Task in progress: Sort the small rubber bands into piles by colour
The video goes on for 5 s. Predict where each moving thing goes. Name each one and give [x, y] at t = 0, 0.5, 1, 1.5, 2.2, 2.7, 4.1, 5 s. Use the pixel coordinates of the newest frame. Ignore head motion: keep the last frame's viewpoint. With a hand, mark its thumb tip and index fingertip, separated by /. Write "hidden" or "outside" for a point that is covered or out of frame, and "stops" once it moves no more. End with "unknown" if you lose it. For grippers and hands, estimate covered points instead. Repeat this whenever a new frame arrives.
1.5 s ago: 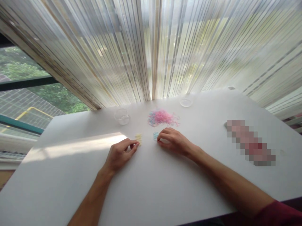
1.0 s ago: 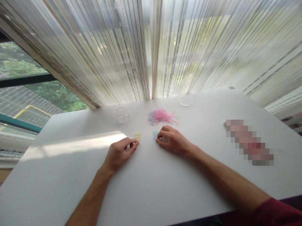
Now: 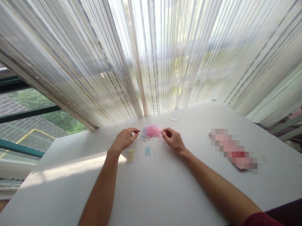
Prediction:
small blue rubber band: hidden [143, 133] [142, 132] [153, 139] [153, 139] [153, 139] [148, 156] [145, 152]
left hand: [138, 135]/[140, 134] [141, 134]/[142, 134] [141, 132]/[142, 133] [152, 139]/[152, 140] [152, 139]/[152, 140] [154, 140]/[154, 140] [146, 157]/[146, 156] [143, 152]/[143, 152]
right hand: [161, 132]/[162, 135] [161, 132]/[161, 135] [161, 133]/[161, 135] [154, 140]/[153, 140] [155, 141]/[153, 139] [155, 139]/[154, 139] [155, 140]/[152, 140] [151, 145]/[148, 145]

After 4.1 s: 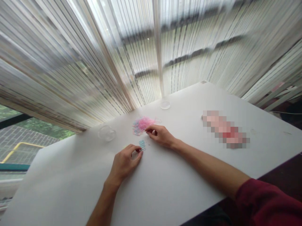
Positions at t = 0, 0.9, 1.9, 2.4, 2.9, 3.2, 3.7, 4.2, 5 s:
small blue rubber band: hidden hidden hidden hidden hidden hidden hidden [141, 116] [143, 125]
left hand: [141, 152]/[141, 150] [137, 147]/[137, 147] [142, 151]/[141, 147] [141, 149]/[140, 148] [131, 140]/[133, 139] [134, 124]/[136, 122] [138, 116]/[140, 116] [139, 117]/[140, 118] [142, 125]/[142, 126]
right hand: [148, 133]/[144, 133] [144, 138]/[142, 139] [148, 138]/[139, 140] [149, 139]/[138, 140] [151, 130]/[144, 131] [165, 117]/[160, 115] [166, 116]/[161, 115] [165, 116]/[160, 115] [149, 127]/[147, 124]

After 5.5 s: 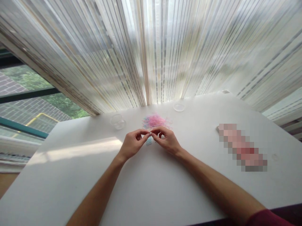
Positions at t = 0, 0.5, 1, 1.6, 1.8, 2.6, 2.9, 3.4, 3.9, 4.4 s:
small blue rubber band: [151, 134] [149, 138] [149, 139] [149, 143] [148, 143] hidden hidden hidden hidden hidden
left hand: [150, 135]/[149, 134] [148, 139]/[148, 139] [139, 134]/[137, 134] [140, 136]/[139, 135] [141, 137]/[141, 137] [148, 148]/[148, 145] [146, 147]/[145, 145] [146, 145]/[145, 145] [144, 142]/[143, 144] [145, 142]/[144, 143]
right hand: [151, 134]/[150, 133] [150, 139]/[148, 140] [151, 139]/[150, 140] [151, 145]/[149, 145] [151, 145]/[149, 144] [154, 137]/[152, 138] [154, 142]/[151, 142] [153, 144]/[152, 145] [167, 124]/[167, 124] [167, 124]/[166, 124]

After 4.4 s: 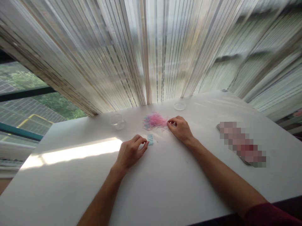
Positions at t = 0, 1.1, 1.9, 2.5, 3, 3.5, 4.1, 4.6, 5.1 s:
left hand: [147, 143]/[146, 143] [146, 142]/[145, 143] [137, 132]/[138, 129] [149, 127]/[149, 125] [147, 126]/[148, 126] [148, 128]/[148, 127] [146, 125]/[147, 123] [146, 126]/[147, 126] [145, 123]/[145, 124]
right hand: [168, 123]/[167, 124] [169, 128]/[171, 125] [162, 129]/[161, 128] [162, 127]/[161, 121] [154, 129]/[153, 117] [157, 120]/[156, 119] [158, 121]/[157, 120] stops

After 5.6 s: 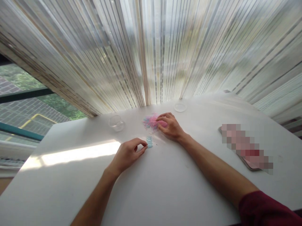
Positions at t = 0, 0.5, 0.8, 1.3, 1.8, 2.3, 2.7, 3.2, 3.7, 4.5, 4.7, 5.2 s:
small blue rubber band: hidden hidden hidden [149, 126] [148, 125] [148, 135] [149, 138] hidden hidden hidden hidden hidden
small yellow rubber band: hidden hidden hidden hidden hidden hidden hidden [150, 131] [143, 130] [131, 142] hidden hidden
left hand: [145, 147]/[146, 147] [147, 144]/[147, 143] [146, 141]/[145, 140] [149, 127]/[148, 127] [148, 125]/[147, 125] [148, 135]/[147, 135] [148, 139]/[146, 138] [149, 132]/[149, 132] [142, 130]/[141, 131] [129, 142]/[129, 144] [131, 140]/[131, 141] [158, 129]/[154, 130]
right hand: [158, 125]/[156, 122] [158, 124]/[156, 122] [157, 126]/[155, 122] [156, 126]/[155, 123] [157, 125]/[155, 122] [156, 124]/[155, 122] [156, 124]/[155, 122] [157, 123]/[155, 122] [164, 116]/[160, 115] [164, 116]/[161, 115] stops

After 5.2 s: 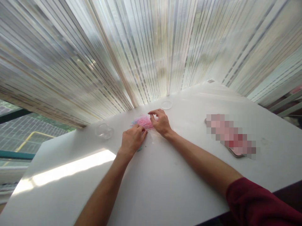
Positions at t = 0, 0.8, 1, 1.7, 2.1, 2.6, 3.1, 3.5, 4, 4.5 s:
small yellow rubber band: hidden hidden [145, 131] [146, 130] [142, 125] [118, 139] [120, 151] [119, 151] hidden hidden
left hand: [146, 131]/[143, 132] [144, 131]/[143, 132] [144, 130]/[142, 131] [144, 129]/[144, 129] [142, 127]/[141, 126] [117, 141]/[116, 140] [118, 153]/[118, 152] [116, 153]/[117, 152] [117, 152]/[118, 152] [114, 150]/[116, 150]
right hand: [151, 115]/[147, 115] [150, 117]/[146, 116] [150, 117]/[146, 116] [150, 117]/[146, 117] [150, 117]/[146, 117] [149, 118]/[145, 118] [149, 118]/[145, 118] [150, 117]/[147, 117] [153, 129]/[151, 129] [153, 131]/[150, 131]

